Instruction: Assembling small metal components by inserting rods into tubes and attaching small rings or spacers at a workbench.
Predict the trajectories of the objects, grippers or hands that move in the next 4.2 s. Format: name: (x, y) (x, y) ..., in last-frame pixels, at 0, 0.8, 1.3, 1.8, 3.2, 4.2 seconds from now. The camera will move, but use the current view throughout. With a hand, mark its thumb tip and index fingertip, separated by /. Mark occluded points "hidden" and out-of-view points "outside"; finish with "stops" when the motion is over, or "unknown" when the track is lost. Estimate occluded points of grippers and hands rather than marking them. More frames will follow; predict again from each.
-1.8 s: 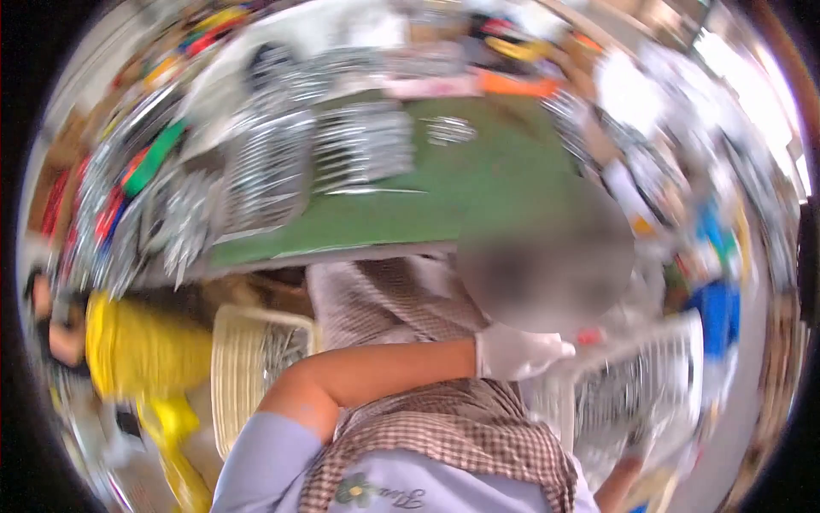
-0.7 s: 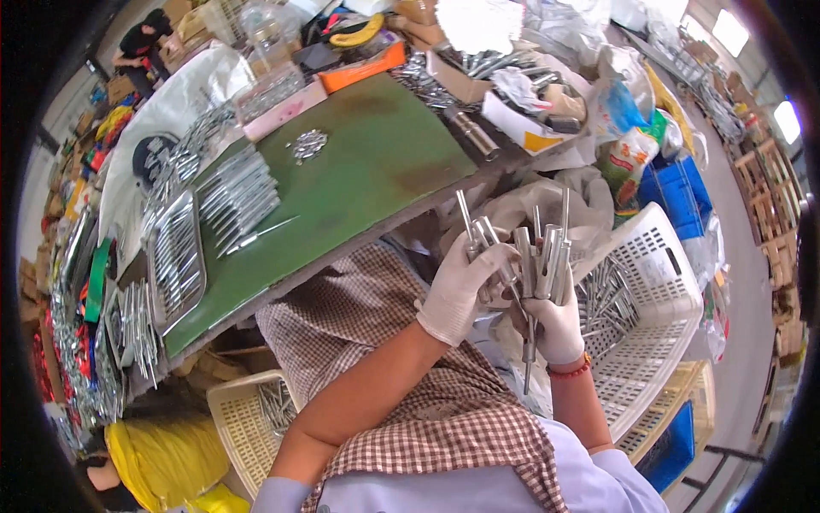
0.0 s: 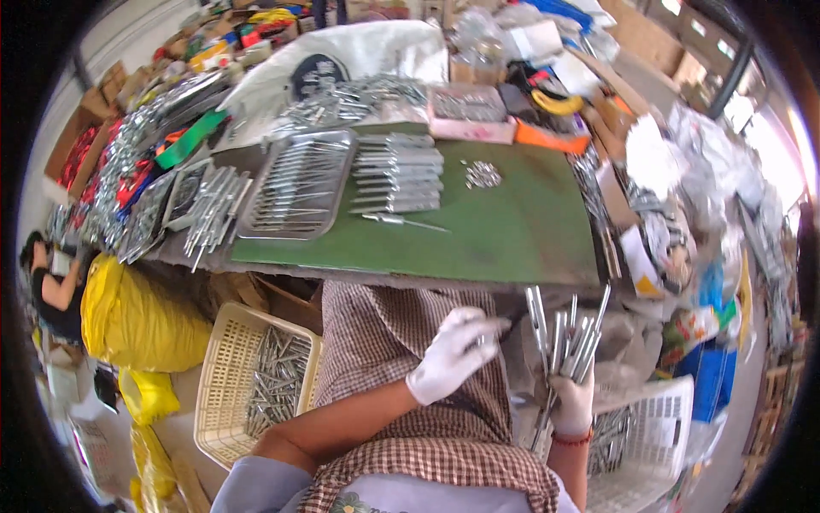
bunch of metal tubes: (564, 344) (506, 310) (419, 310) (409, 319) (410, 371) (417, 381)
left hand: (493, 350)/(501, 325) (422, 332)/(411, 278) (392, 307)/(396, 294) (403, 327)/(413, 311) (393, 354)/(429, 347) (414, 378)/(444, 366)
right hand: (554, 382)/(564, 338) (503, 352)/(520, 293) (425, 357)/(418, 288) (433, 353)/(422, 305) (449, 383)/(430, 350) (459, 325)/(452, 303)

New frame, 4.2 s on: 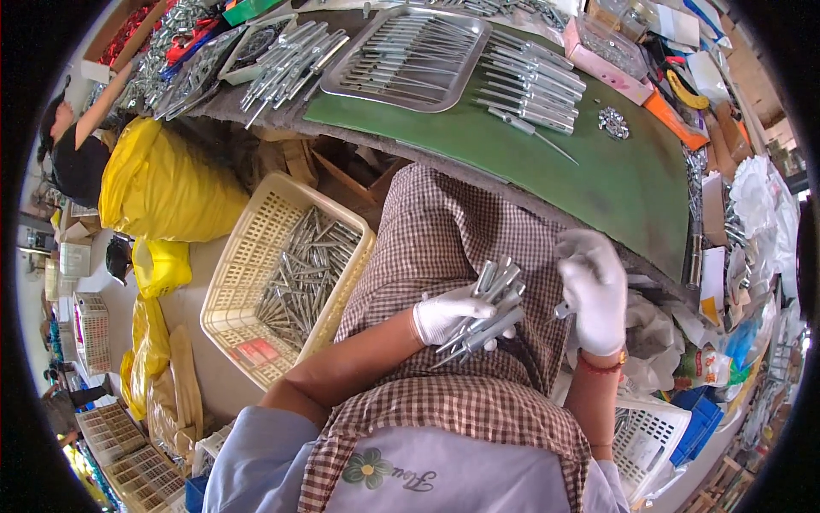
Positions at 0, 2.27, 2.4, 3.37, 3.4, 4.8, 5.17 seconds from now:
bunch of metal tubes: (487, 312) (492, 299) (491, 300) (456, 291) (453, 288) (440, 280) (450, 278)
metal tube with narrow stem: (564, 309) (523, 245) (544, 215) (504, 149) (496, 144) hidden hidden
left hand: (491, 310)/(516, 303) (503, 317)/(513, 260) (500, 316)/(512, 268) (461, 295)/(489, 269) (458, 294)/(485, 266) (437, 277)/(458, 258) (451, 291)/(473, 268)
right hand: (565, 268)/(564, 242) (558, 227)/(560, 215) (586, 191)/(584, 168) (557, 109)/(533, 84) (547, 100)/(523, 78) (568, 259)/(576, 262) (557, 268)/(570, 264)

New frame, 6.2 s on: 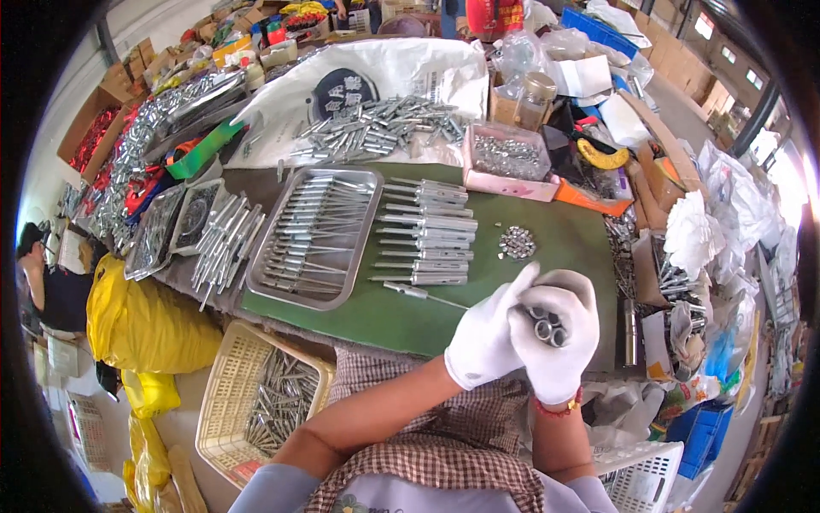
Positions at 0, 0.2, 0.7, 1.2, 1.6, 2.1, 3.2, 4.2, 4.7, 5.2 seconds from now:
bunch of metal tubes: (545, 324) (547, 317) (420, 369) (385, 380) (381, 374) (382, 379) (356, 371) (351, 366) (327, 369) (311, 374)
thin metal rod with thick end: (423, 295) (423, 295) (423, 295) (417, 290) (435, 263) (345, 322) (285, 322) (287, 292) (302, 318) (294, 343)
metal tube with narrow stem: hidden hidden hidden (409, 367) (401, 361) (403, 363) (360, 350) (357, 345) (347, 347) (297, 356)
metal tube with narrow stem: hidden hidden (435, 331) (386, 345) (381, 340) (384, 344) (348, 332) (344, 326) (323, 330) (303, 334)
left hand: (534, 330)/(524, 263) (538, 335)/(527, 261) (399, 369)/(416, 342) (391, 400)/(364, 358) (391, 397)/(349, 345) (382, 392)/(364, 346) (358, 384)/(317, 341) (354, 374)/(313, 335) (288, 342)/(309, 341) (306, 367)/(301, 362)
right hand: (513, 314)/(525, 299) (540, 302)/(550, 292) (475, 314)/(481, 286) (430, 297)/(429, 282) (447, 265)/(437, 222) (360, 330)/(352, 303) (306, 338)/(289, 315) (300, 291)/(297, 274) (318, 326)/(316, 298) (316, 354)/(304, 327)

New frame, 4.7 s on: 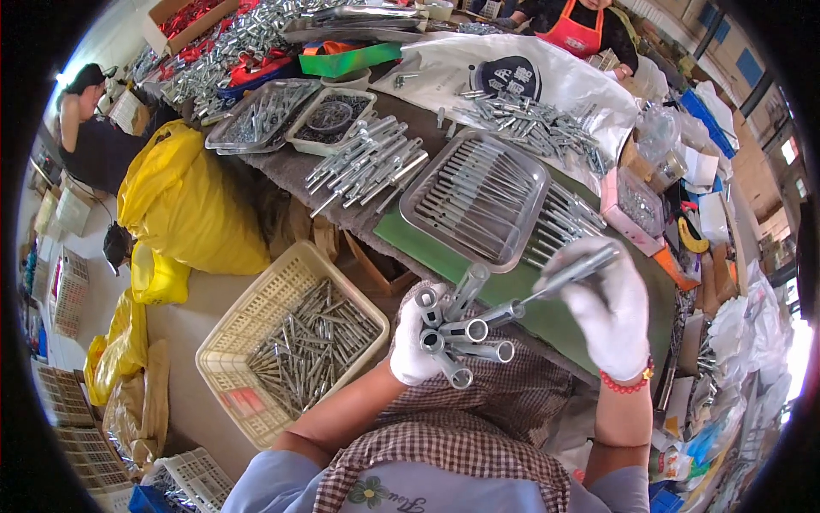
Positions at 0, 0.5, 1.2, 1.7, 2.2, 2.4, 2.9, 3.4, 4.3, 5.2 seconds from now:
bunch of metal tubes: (455, 330) (459, 330) (459, 333) (464, 338) (493, 358) (466, 350) (408, 336) (383, 327) (430, 283) (453, 298)
thin metal rod with thick end: (570, 276) (538, 295) (617, 311) (595, 303) (579, 294) stops
metal tube with narrow stem: (500, 314) (497, 308) (574, 318) (570, 295) (563, 285) stops
metal tube with narrow stem: (468, 290) (468, 287) (473, 291) (476, 303) (512, 315) (515, 277) (459, 212) (436, 184) (488, 286) (507, 316)
metal tube with narrow stem: hidden hidden hidden hidden hidden hidden hidden hidden (464, 279) (493, 300)
left hand: (420, 289)/(445, 295) (457, 322)/(449, 315) (425, 291)/(449, 302) (440, 302)/(453, 309) (496, 373)/(486, 313) (472, 358)/(461, 315) (417, 347)/(399, 305) (398, 332)/(372, 298) (441, 309)/(452, 306) (469, 319)/(481, 327)
right hand: (560, 287)/(565, 262) (530, 313)/(534, 284) (605, 322)/(609, 296) (604, 314)/(606, 297) (523, 318)/(517, 293) (550, 255)/(525, 239) (509, 179)/(485, 173) (480, 154)/(464, 147) (519, 250)/(498, 239) (536, 281)/(515, 270)

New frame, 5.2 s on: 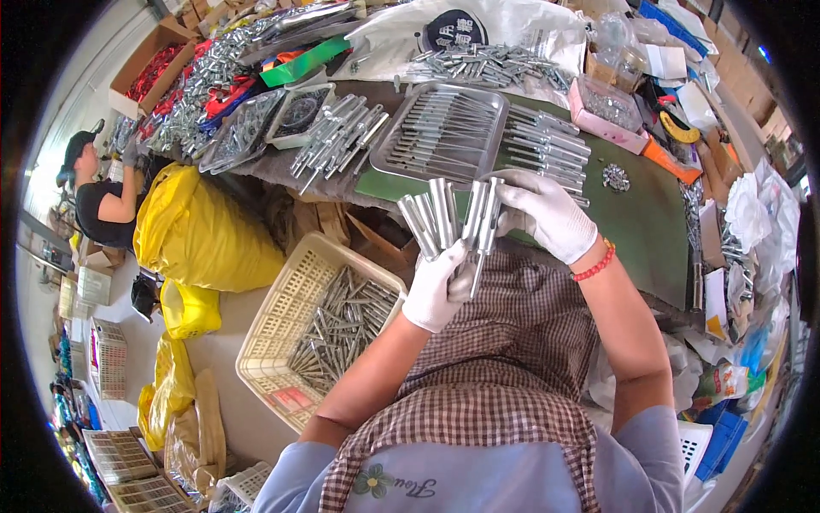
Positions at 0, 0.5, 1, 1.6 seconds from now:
bunch of metal tubes: (436, 227) (447, 231) (453, 230) (538, 262)
metal tube with narrow stem: (488, 228) (500, 235) (605, 287) outside
left hand: (456, 243)/(471, 249) (469, 249)/(481, 256) (466, 252)/(484, 241) (535, 279)/(550, 271)
right hand: (503, 186)/(484, 184) (517, 196)/(497, 191) (625, 276)/(626, 247) unknown

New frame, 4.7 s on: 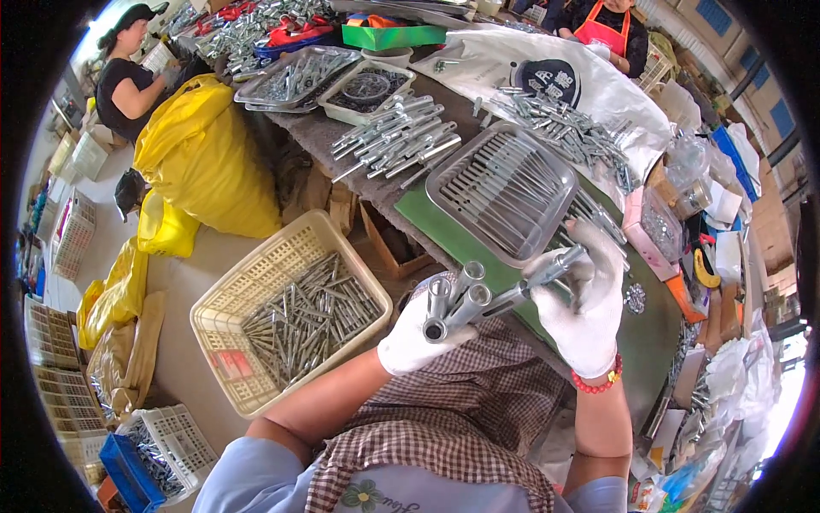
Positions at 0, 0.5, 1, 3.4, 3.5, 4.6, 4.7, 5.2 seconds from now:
bunch of metal tubes: (457, 304) (446, 307) (439, 313) (458, 341) (458, 341) (444, 329) (443, 321) (443, 309)
thin metal rod with thick end: (548, 272) (512, 266) hidden hidden hidden hidden hidden hidden
left hand: (474, 338)/(472, 292) (467, 321)/(460, 285) (440, 315)/(442, 290) (463, 352)/(465, 314) (463, 356)/(466, 317) (448, 344)/(446, 312) (451, 341)/(443, 312) (450, 322)/(435, 292)
right hand: (534, 290)/(566, 227) (549, 269)/(527, 224) (517, 176)/(516, 169) (494, 310)/(500, 282) (493, 313)/(497, 282) (503, 174)/(513, 165) (502, 171)/(510, 160) (582, 244)/(576, 198)

